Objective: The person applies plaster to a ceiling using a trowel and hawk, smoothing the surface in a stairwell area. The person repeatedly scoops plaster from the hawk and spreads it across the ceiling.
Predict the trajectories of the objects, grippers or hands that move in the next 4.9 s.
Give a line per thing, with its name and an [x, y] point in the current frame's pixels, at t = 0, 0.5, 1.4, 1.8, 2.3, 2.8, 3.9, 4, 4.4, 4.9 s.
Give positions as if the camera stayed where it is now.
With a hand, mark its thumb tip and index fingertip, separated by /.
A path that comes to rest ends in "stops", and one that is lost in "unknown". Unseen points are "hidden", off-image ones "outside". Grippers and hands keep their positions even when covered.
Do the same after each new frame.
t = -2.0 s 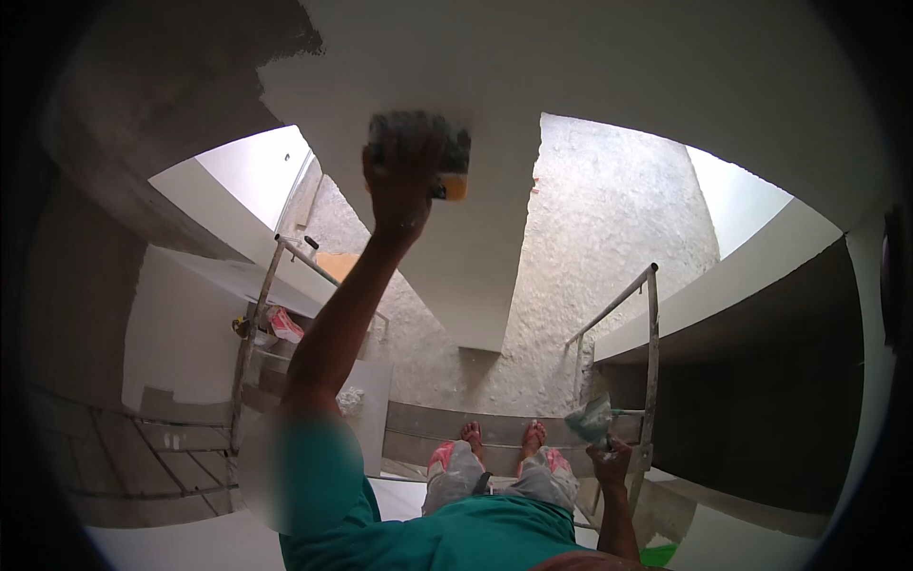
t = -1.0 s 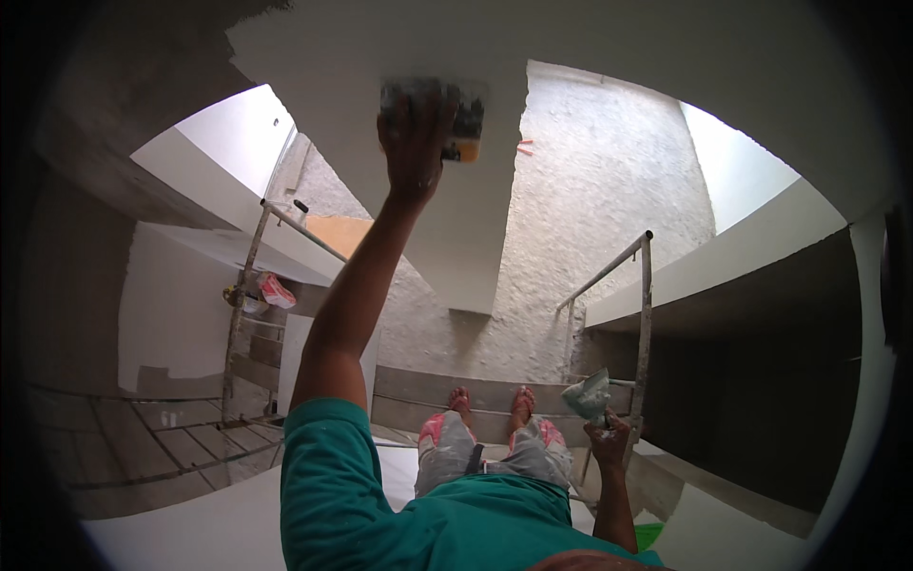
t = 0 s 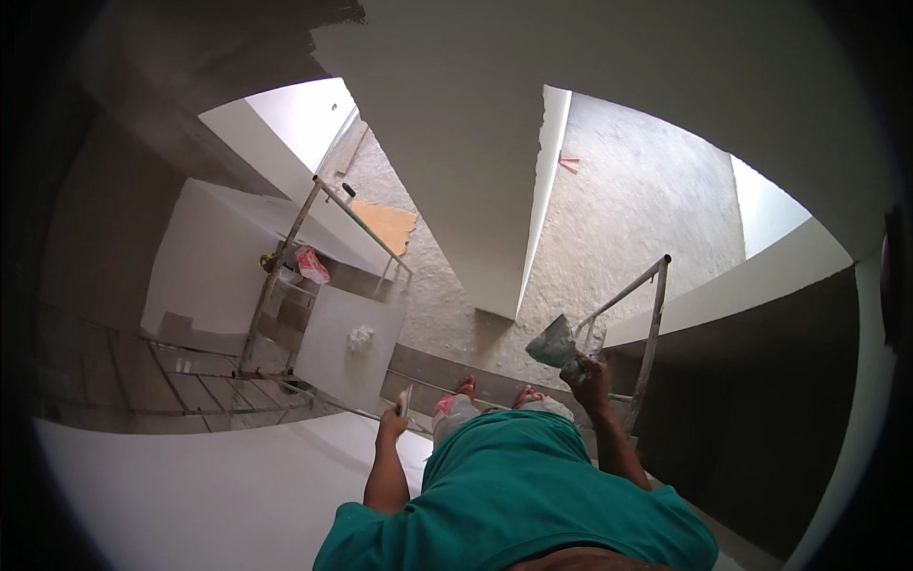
wide plastering blade with wooden handle: [404, 403] [419, 416] [415, 453] [376, 406] [366, 411] [361, 409] [409, 393] [394, 382] [402, 390] [394, 379]
triangular putty knife: [556, 347] [568, 360] [536, 354] [488, 350] [457, 343] [450, 313] [436, 346] [440, 352] [425, 349] [430, 344]
left hand: [404, 417]/[402, 411] [417, 429]/[417, 423] [417, 459]/[413, 456] [378, 415]/[378, 412] [372, 415]/[369, 416] [372, 412]/[367, 413] [411, 398]/[409, 399] [394, 384]/[400, 391] [399, 392]/[402, 396] [393, 383]/[395, 385]
right hand: [563, 375]/[577, 356] [573, 387]/[585, 366] [543, 379]/[554, 359] [491, 378]/[505, 357] [459, 366]/[473, 348] [459, 341]/[468, 334] [433, 361]/[440, 350] [438, 369]/[445, 356] [420, 363]/[429, 353] [425, 361]/[432, 352]

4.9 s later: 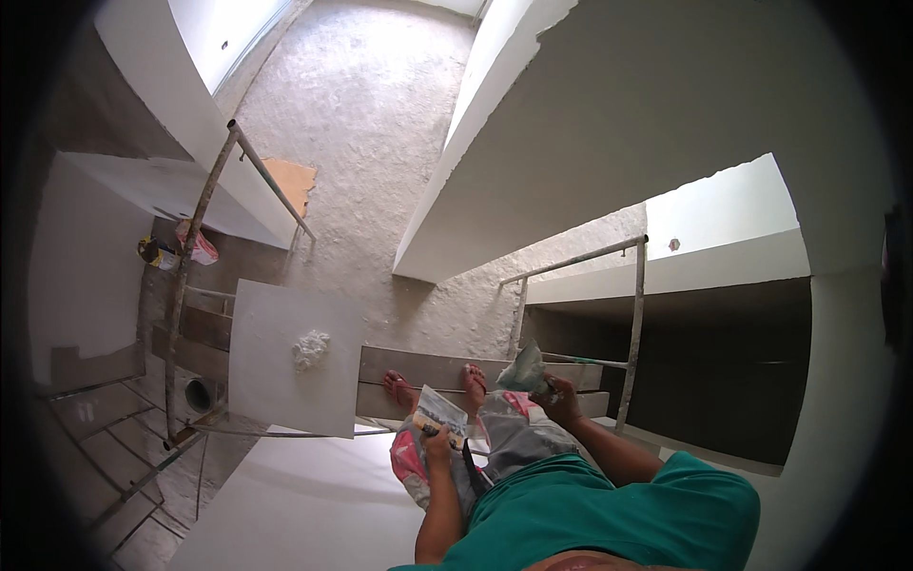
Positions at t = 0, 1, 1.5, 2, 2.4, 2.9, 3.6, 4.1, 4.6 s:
wide plastering blade with wooden handle: [438, 417] [489, 142] [507, 106] [522, 83] [543, 54] [446, 175] [386, 323] [428, 350] [349, 363]
triangular putty knife: [526, 373] [581, 387] [595, 383] [593, 383] [593, 380] [587, 362] [515, 321] [491, 314] [458, 306]
left hand: [444, 424]/[441, 423] [459, 142]/[474, 143] [484, 100]/[497, 112] [501, 68]/[512, 84] [521, 37]/[529, 53] [408, 166]/[414, 160] [395, 353]/[383, 333] [409, 376]/[423, 351] [355, 387]/[333, 371]
right hand: [530, 396]/[534, 383] [578, 411]/[585, 402] [591, 410]/[598, 402] [590, 407]/[599, 400] [589, 406]/[597, 396] [584, 389]/[594, 373] [530, 356]/[534, 333] [509, 350]/[506, 318] [475, 351]/[482, 328]

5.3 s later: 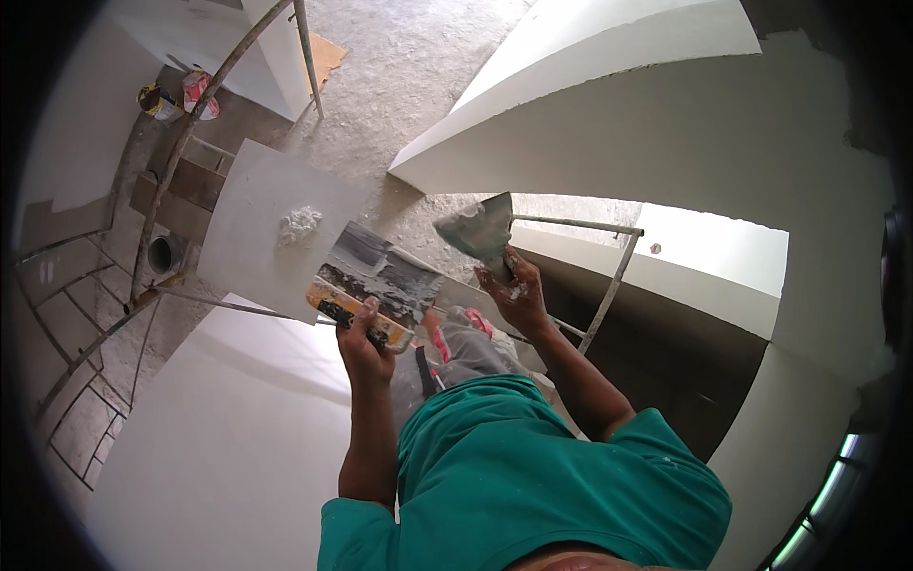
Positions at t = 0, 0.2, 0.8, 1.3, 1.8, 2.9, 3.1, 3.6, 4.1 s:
wide plastering blade with wooden handle: [375, 284] [400, 285] [443, 283] [369, 258] [497, 287] [568, 298] [580, 308] [505, 147] [559, 92]
triangular putty knife: [482, 233] [475, 205] [492, 225] [528, 214] [523, 232] [566, 284] [590, 286] [541, 269] [487, 235]
left hand: [371, 302]/[362, 285] [390, 307]/[385, 287] [432, 311]/[420, 275] [385, 302]/[336, 252] [472, 313]/[491, 276] [539, 309]/[574, 303] [554, 316]/[586, 306] [497, 175]/[495, 161] [532, 89]/[572, 98]
right hand: [483, 272]/[489, 252] [462, 265]/[467, 235] [487, 256]/[507, 204] [533, 266]/[539, 230] [545, 278]/[541, 252] [594, 297]/[590, 277] [612, 297]/[612, 276] [548, 289]/[555, 280] [491, 252]/[496, 248]

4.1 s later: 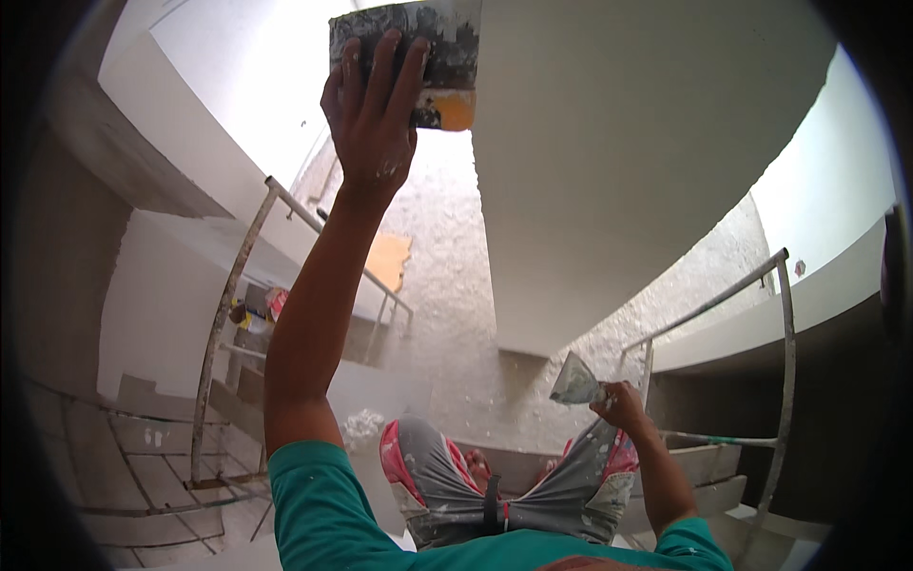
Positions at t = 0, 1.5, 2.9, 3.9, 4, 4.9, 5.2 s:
wide plastering blade with wooden handle: [411, 63] hidden outside [432, 102] [403, 10] [463, 131] [458, 241]
left hand: [393, 99]/[418, 45] outside outside [411, 129]/[439, 78] [375, 55]/outside [451, 157]/[473, 115] [473, 278]/[463, 251]

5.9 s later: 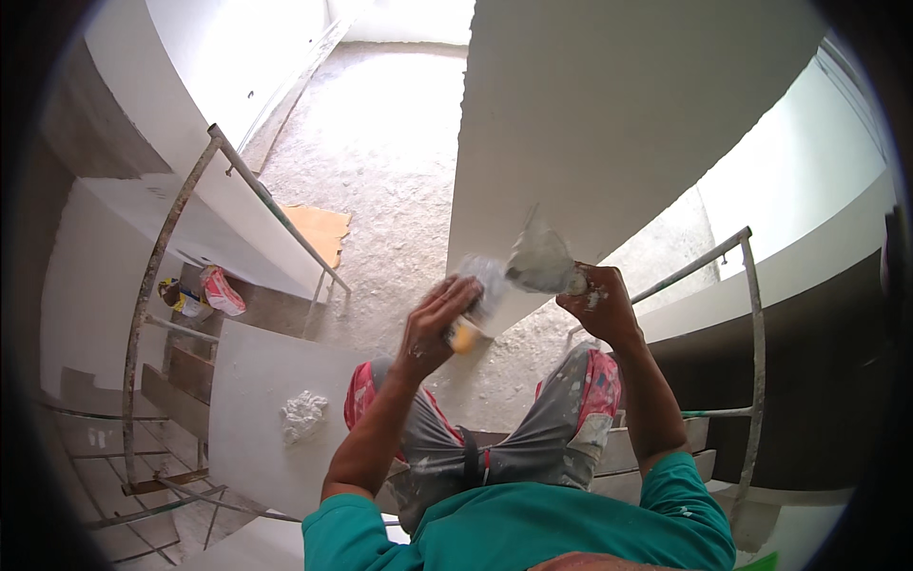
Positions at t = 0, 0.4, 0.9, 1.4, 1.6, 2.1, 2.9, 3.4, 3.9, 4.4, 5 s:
wide plastering blade with wooden handle: [476, 300] [365, 291] [344, 325] [352, 171] [400, 92] [432, 85] [443, 20] outside outside [232, 15] [312, 131]
triangular putty knife: [544, 261] [627, 268] [728, 257] [717, 232] [720, 213] [750, 218] [760, 271] [775, 225] [689, 95] [445, 40] [628, 164]
left hand: [461, 314]/[472, 282] [365, 308]/[361, 299] [343, 343]/[341, 336] [317, 172]/[341, 184] [368, 93]/[393, 108] [409, 82]/[428, 95] [417, 20]/[439, 29] outside outside/[270, 8] [204, 22]/[218, 24] [293, 136]/[298, 146]
right hand: [561, 296]/[566, 272] [626, 304]/[628, 290] [731, 320]/[749, 268] [721, 300]/[739, 260] [722, 285]/[739, 246] [749, 286]/[760, 241] [755, 360]/[789, 274] [772, 288]/[799, 254] [733, 146]/[727, 108] [483, 31]/[503, 37] [652, 216]/[656, 163]

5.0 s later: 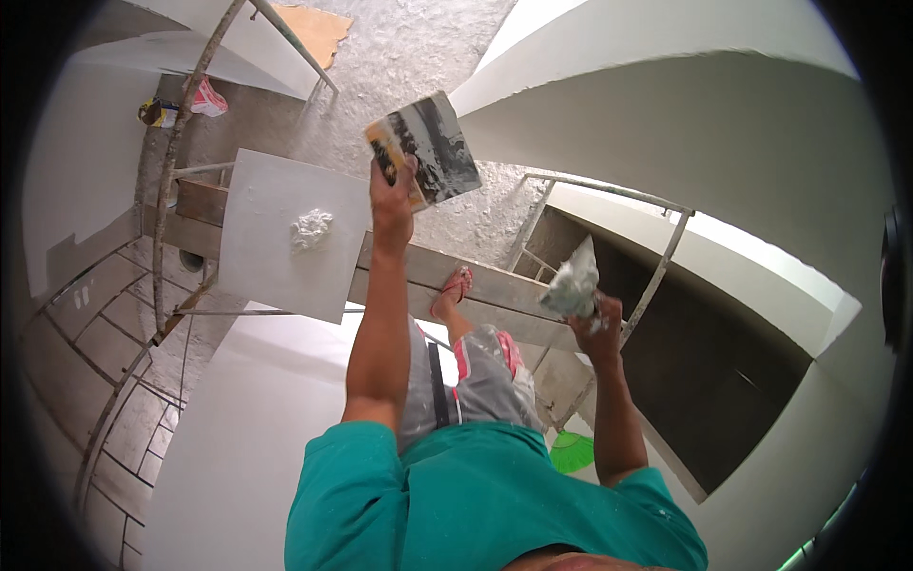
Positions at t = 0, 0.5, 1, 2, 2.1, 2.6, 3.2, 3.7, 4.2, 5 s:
wide plastering blade with wooden handle: [424, 151] [477, 131] [495, 124] [446, 125] [425, 136] [422, 318] [588, 417] [298, 339] [325, 374] hidden
triangular putty knife: [575, 284] [555, 325] [558, 332] [573, 335] [575, 335] [585, 332] [622, 357] [648, 357] [632, 330] [611, 332]
left hand: [412, 161]/[407, 152] [466, 126]/[471, 134] [484, 118]/[492, 125] [428, 121]/[435, 112] [400, 133]/[407, 123] [416, 347]/[408, 324] [547, 433]/[592, 422] [305, 352]/[294, 340] [337, 390]/[327, 379] [375, 322]/[368, 306]
right hand: [564, 312]/[582, 295] [541, 337]/[546, 327] [543, 344]/[553, 336] [560, 354]/[578, 344] [561, 356]/[581, 345] [579, 368]/[590, 347] [616, 394]/[626, 369] [635, 383]/[646, 372] [622, 361]/[630, 353] [595, 369]/[603, 351]

